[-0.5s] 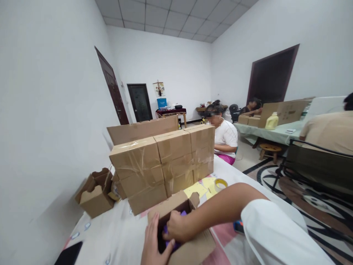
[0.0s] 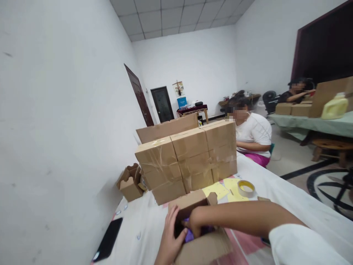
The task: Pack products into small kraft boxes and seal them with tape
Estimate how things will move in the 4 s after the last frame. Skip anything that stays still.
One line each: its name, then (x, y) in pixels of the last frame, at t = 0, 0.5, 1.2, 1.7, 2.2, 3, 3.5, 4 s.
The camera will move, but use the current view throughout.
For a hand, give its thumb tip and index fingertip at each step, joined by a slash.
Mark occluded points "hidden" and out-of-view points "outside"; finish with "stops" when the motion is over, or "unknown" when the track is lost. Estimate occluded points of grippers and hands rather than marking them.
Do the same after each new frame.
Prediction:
small kraft box with glossy tape: (196, 230) (199, 235) (201, 237) (199, 234) (197, 234) (206, 244) (201, 241) (198, 236)
purple soft pack: (190, 230) (200, 228) (200, 228) hidden hidden hidden hidden hidden
left hand: (185, 228)/(179, 209) (175, 250)/(174, 224) (170, 248)/(174, 226) (173, 240)/(171, 224) (173, 236)/(162, 220) (195, 243)/(189, 226) (189, 239)/(186, 225) (190, 241)/(186, 226)
right hand: (177, 235)/(178, 225) (224, 233)/(216, 213) (217, 226)/(210, 205) (222, 223)/(215, 201) (208, 200)/(208, 183) (217, 215)/(209, 203) (222, 218)/(211, 204) (219, 214)/(210, 204)

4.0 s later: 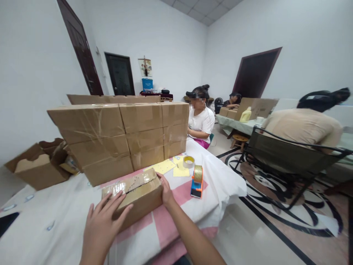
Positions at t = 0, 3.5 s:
left hand: (126, 207)/(125, 196) outside
right hand: (161, 178)/(155, 172) (192, 177)/(197, 176)

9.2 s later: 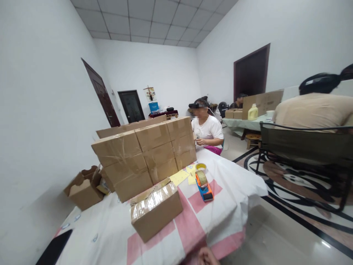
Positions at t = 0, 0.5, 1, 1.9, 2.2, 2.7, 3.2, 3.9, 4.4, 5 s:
small kraft box with glossy tape: (157, 210) (157, 210) (157, 210) (156, 202) (156, 201) (154, 202) (154, 203) (154, 208) stops

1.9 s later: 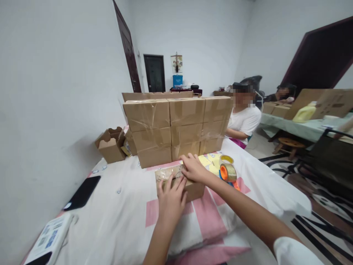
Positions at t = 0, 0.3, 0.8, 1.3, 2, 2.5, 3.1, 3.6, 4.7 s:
small kraft box with glossy tape: (179, 183) (180, 181) (177, 181) (177, 182) (176, 187) (175, 187) (174, 188) (172, 190) (171, 189)
tiny white sticker: hidden hidden hidden hidden (205, 180) (204, 187) (205, 187) (205, 189) (202, 193)
left hand: (184, 189)/(187, 177) (184, 188)/(187, 178) (184, 190)/(185, 177) (184, 190)/(186, 176) (178, 199)/(182, 187) (176, 198)/(181, 188) stops
right hand: (182, 171)/(178, 162) (195, 155)/(195, 151) (212, 156)/(214, 155) (211, 153)/(213, 153) (203, 182)/(203, 183) (204, 189)/(201, 179) (205, 186)/(203, 180) (206, 189)/(203, 180) (201, 194)/(200, 177)

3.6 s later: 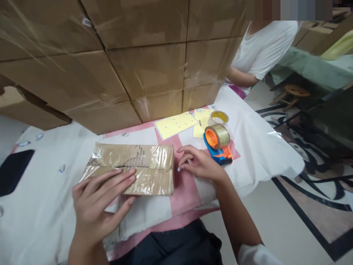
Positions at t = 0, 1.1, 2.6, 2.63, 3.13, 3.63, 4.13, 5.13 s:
small kraft box with glossy tape: (131, 169) (129, 169) (130, 169) (130, 169) (138, 172) (273, 143) (240, 101) (242, 102)
small kraft box with notched flaps: (30, 109) (30, 109) (30, 109) (30, 109) (30, 109) (30, 109) (30, 109) (15, 98)
left hand: (129, 192)/(134, 178) (131, 190)/(135, 178) (162, 186)/(143, 195) (162, 186)/(143, 194) (169, 195)/(163, 209) (289, 181)/(308, 168) (260, 119)/(260, 102) (50, 123)/(2, 122)
right hand: (181, 167)/(178, 155) (174, 173)/(174, 150) (164, 182)/(161, 170) (165, 182)/(161, 170) (180, 189)/(174, 172) unknown

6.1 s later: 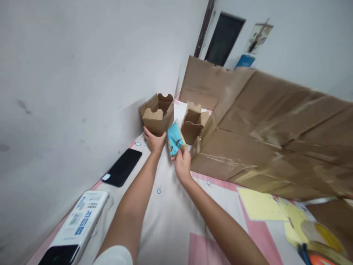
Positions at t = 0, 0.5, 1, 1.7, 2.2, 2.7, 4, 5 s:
small kraft box with notched flaps: (158, 114) (166, 158) outside outside outside outside hidden outside
orange and blue tape dispenser: (320, 255) (320, 255) (320, 255) (320, 255) (320, 255) (320, 255) (320, 255) outside
turquoise snack packet: (175, 138) (221, 196) hidden outside outside outside outside hidden
left hand: (165, 133)/(144, 127) (158, 194)/(131, 165) outside/(218, 258) outside/(206, 246) outside/(212, 255) outside outside outside

